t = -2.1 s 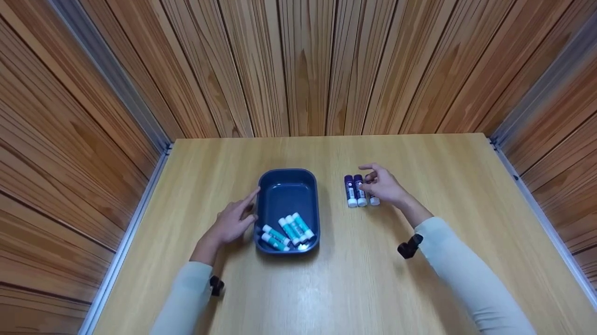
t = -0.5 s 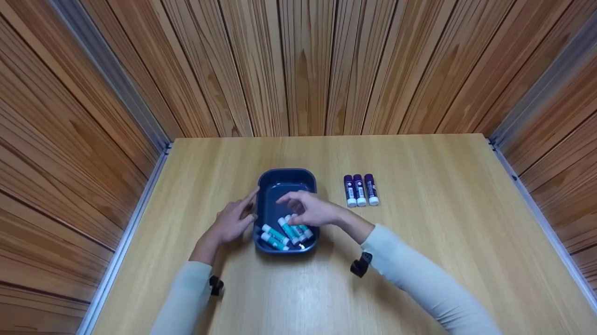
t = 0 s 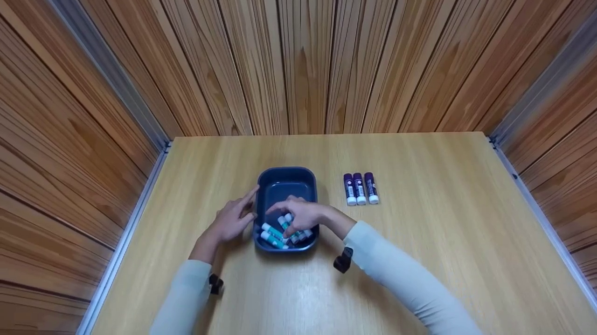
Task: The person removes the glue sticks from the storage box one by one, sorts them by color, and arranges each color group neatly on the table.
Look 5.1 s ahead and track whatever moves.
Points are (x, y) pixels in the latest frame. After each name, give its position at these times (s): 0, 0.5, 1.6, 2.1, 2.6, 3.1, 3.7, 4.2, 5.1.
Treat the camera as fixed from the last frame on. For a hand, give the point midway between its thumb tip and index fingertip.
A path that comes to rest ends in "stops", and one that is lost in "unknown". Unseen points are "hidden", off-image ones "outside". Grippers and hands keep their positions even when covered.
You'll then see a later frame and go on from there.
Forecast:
green and white glue stick: (275, 233) (275, 233) (276, 234) (277, 234) (278, 234) (277, 233) (277, 224) (279, 218) (308, 210)
right hand: (279, 225) (276, 231) (280, 234) (279, 234) (281, 234) (281, 234) (279, 225) (281, 218) (309, 210)

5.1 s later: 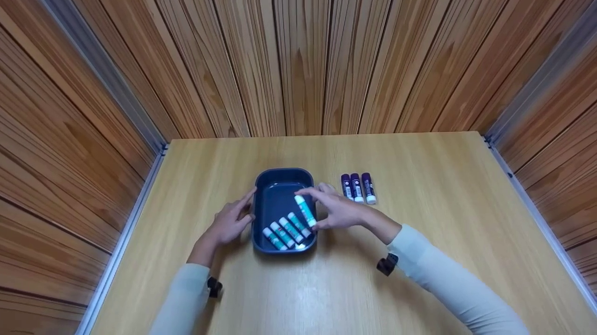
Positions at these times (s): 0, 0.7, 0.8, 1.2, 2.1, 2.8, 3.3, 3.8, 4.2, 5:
green and white glue stick: (306, 211) (335, 212) (341, 214) (349, 219) (357, 225) stops
right hand: (307, 211) (337, 212) (343, 214) (353, 220) (359, 226) (359, 224) (348, 216) (328, 210) (308, 211) (279, 223)

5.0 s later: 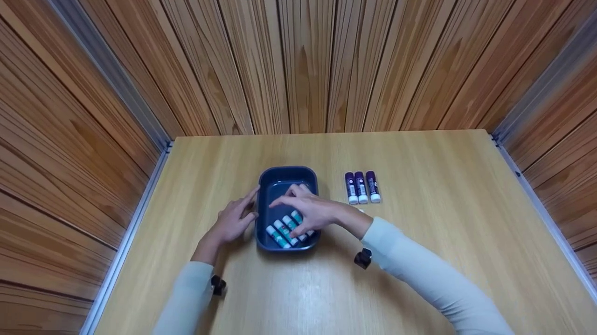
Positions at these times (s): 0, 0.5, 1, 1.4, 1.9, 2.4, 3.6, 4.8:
green and white glue stick: (278, 237) (278, 237) (278, 237) (278, 237) (277, 237) (276, 236) (274, 218) (307, 208)
right hand: (283, 221) (278, 228) (278, 233) (280, 236) (280, 236) (279, 235) (275, 217) (309, 208)

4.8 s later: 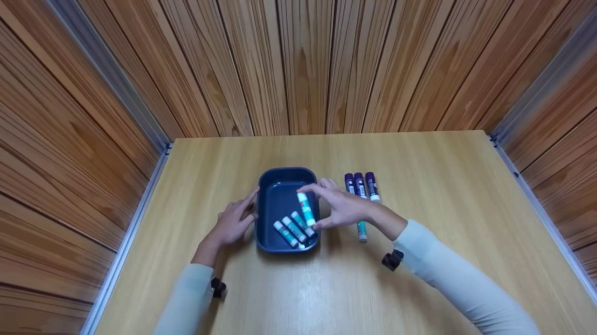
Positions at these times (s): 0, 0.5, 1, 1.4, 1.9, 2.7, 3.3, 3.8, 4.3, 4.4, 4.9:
green and white glue stick: (307, 209) (329, 207) (349, 214) (361, 218) (373, 222) (371, 226) stops
right hand: (309, 209) (331, 209) (350, 214) (364, 218) (375, 223) (373, 228) (372, 226) (364, 219) (341, 215) (336, 216) (307, 219)

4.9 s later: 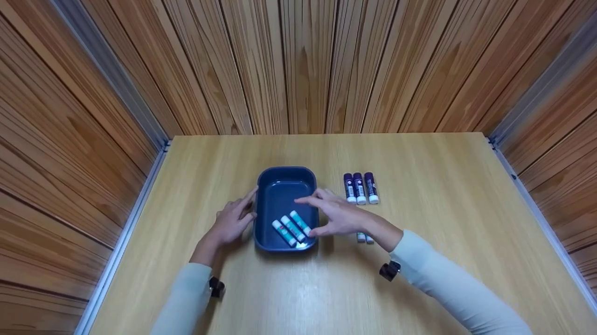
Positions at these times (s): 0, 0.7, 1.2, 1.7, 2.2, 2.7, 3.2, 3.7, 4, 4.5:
green and white glue stick: (293, 229) (293, 229) (293, 229) (293, 229) (275, 229) (271, 229) (274, 229) (277, 229) (278, 226) (276, 221)
right hand: (306, 218) (281, 224) (277, 225) (274, 227) (274, 229) (269, 230) (270, 230) (272, 230) (273, 228) (276, 223)

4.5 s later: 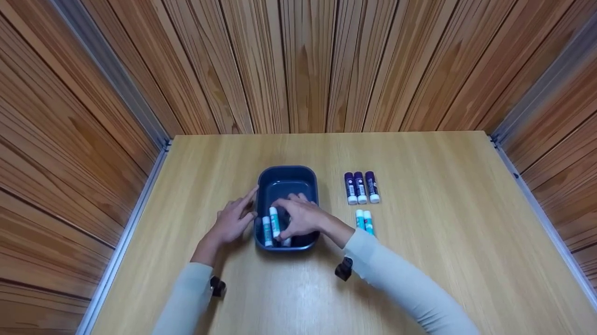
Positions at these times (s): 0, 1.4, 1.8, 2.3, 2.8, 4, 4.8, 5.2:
green and white glue stick: (274, 221) (312, 207) (336, 207) (360, 212) (377, 221) (376, 225) stops
right hand: (277, 222) (316, 208) (340, 207) (364, 213) (381, 221) (381, 226) (367, 208) (336, 209)

